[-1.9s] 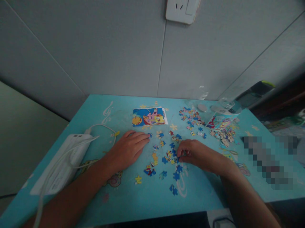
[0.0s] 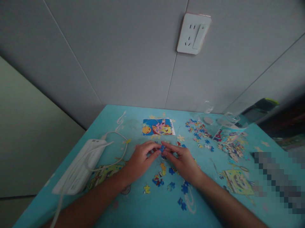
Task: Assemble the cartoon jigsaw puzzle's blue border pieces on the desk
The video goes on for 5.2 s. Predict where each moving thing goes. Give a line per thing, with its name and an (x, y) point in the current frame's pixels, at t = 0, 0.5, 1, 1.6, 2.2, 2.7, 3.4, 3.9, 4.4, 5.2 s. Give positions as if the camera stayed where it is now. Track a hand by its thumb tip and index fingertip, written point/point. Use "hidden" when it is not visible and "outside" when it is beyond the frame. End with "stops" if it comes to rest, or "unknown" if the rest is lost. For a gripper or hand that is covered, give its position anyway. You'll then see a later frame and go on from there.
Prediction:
blue puzzle piece: (161, 149) (156, 143) stops
blue puzzle piece: (163, 148) (174, 143) (188, 166) (187, 162) hidden hidden hidden hidden hidden hidden
blue puzzle piece: (187, 184) (187, 184) (187, 184) (187, 184) (187, 181) (173, 151) (166, 149) stops
left hand: (160, 151)/(163, 148) (156, 151)/(161, 147) (155, 154)/(160, 151) (155, 154)/(159, 151) (153, 152)/(157, 147) (155, 154)/(162, 148) (163, 163)/(168, 154) (164, 162)/(167, 152) stops
right hand: (164, 153)/(160, 142) (178, 146)/(173, 142) (191, 163)/(186, 163) (192, 180)/(190, 177) (190, 183)/(187, 178) (175, 153)/(174, 153) (171, 147)/(168, 144) (171, 147)/(168, 147) (170, 148)/(167, 146) (173, 144)/(172, 144)

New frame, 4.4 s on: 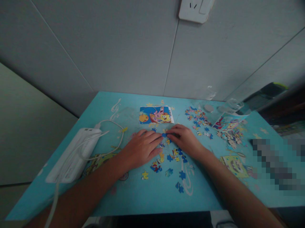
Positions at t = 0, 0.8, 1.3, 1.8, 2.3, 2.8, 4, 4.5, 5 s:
left hand: (162, 150)/(165, 140) (162, 150)/(165, 140) (159, 147)/(162, 136) (152, 138)/(153, 135) (151, 138)/(153, 135) (151, 138)/(155, 130) (150, 140)/(155, 133) stops
right hand: (169, 136)/(165, 134) (171, 132)/(170, 132) (169, 135)/(165, 133) (166, 136)/(162, 132) (168, 135)/(164, 132) (187, 133)/(184, 133) (194, 131)/(191, 130) (188, 146)/(187, 147) (187, 163)/(185, 156)

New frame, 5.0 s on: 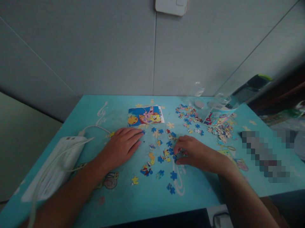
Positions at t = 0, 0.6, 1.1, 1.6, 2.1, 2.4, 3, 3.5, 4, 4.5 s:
blue puzzle piece: (175, 158) (171, 159) (165, 142) (154, 137) (148, 134) (148, 135) (148, 138) stops
blue puzzle piece: (161, 131) (161, 131) (161, 131) (161, 131) (161, 131) (161, 131) (161, 131) (161, 131) (162, 131) (153, 136)
left hand: (140, 143)/(146, 135) (141, 143)/(146, 136) (143, 146)/(149, 139) (142, 147)/(148, 142) (140, 143)/(144, 139) (139, 142)/(144, 138) (140, 143)/(145, 141) (142, 145)/(147, 139) (136, 140)/(139, 138) (145, 146)/(146, 135)
right hand: (178, 163)/(176, 156) (173, 161)/(172, 161) (166, 141)/(167, 141) (158, 135)/(156, 135) (153, 132)/(151, 132) (154, 134)/(152, 134) (166, 130)/(163, 128) (163, 132)/(161, 131) (164, 131)/(162, 131) (153, 137)/(152, 138)

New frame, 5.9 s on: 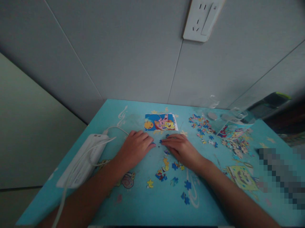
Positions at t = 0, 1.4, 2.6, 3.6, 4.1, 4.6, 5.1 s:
right hand: (168, 148)/(160, 144) (179, 135)/(174, 133) (175, 134)/(173, 133) (176, 136)/(172, 134) (172, 143)/(170, 143) (172, 140)/(170, 140) (163, 141)/(160, 141)

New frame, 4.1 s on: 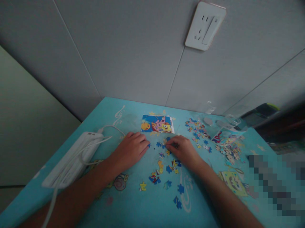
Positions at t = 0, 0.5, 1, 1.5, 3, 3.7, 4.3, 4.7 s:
blue puzzle piece: (159, 144) (159, 144) (155, 139) (154, 145) (151, 146) stops
right hand: (167, 145)/(165, 145) (167, 142)/(165, 142) (158, 143)/(156, 143) (158, 145)/(153, 142) (155, 145)/(152, 143) (160, 144)/(156, 144) (169, 147)/(165, 146) (165, 150)/(161, 148)

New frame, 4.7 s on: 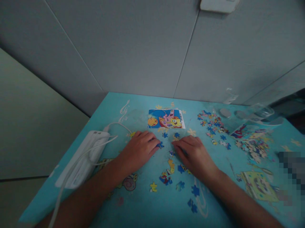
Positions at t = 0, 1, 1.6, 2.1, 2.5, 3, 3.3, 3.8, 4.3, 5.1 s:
blue puzzle piece: (162, 146) (161, 144) hidden hidden hidden hidden hidden hidden (205, 146) (205, 147)
left hand: (159, 148)/(160, 144) (160, 147)/(159, 143) (158, 144)/(155, 147) (162, 147)/(162, 147) (156, 142)/(156, 143) (156, 143)/(157, 142) (156, 143)/(158, 142) (155, 145)/(158, 142) (156, 146)/(159, 143) (155, 142)/(155, 141)
right hand: (175, 148)/(171, 146) (165, 148)/(165, 148) (164, 143)/(165, 145) (168, 143)/(167, 146) (180, 139)/(181, 141) (184, 145)/(184, 148) (203, 149)/(200, 149) (211, 146)/(209, 147) (211, 146)/(207, 147) (211, 144)/(209, 144)

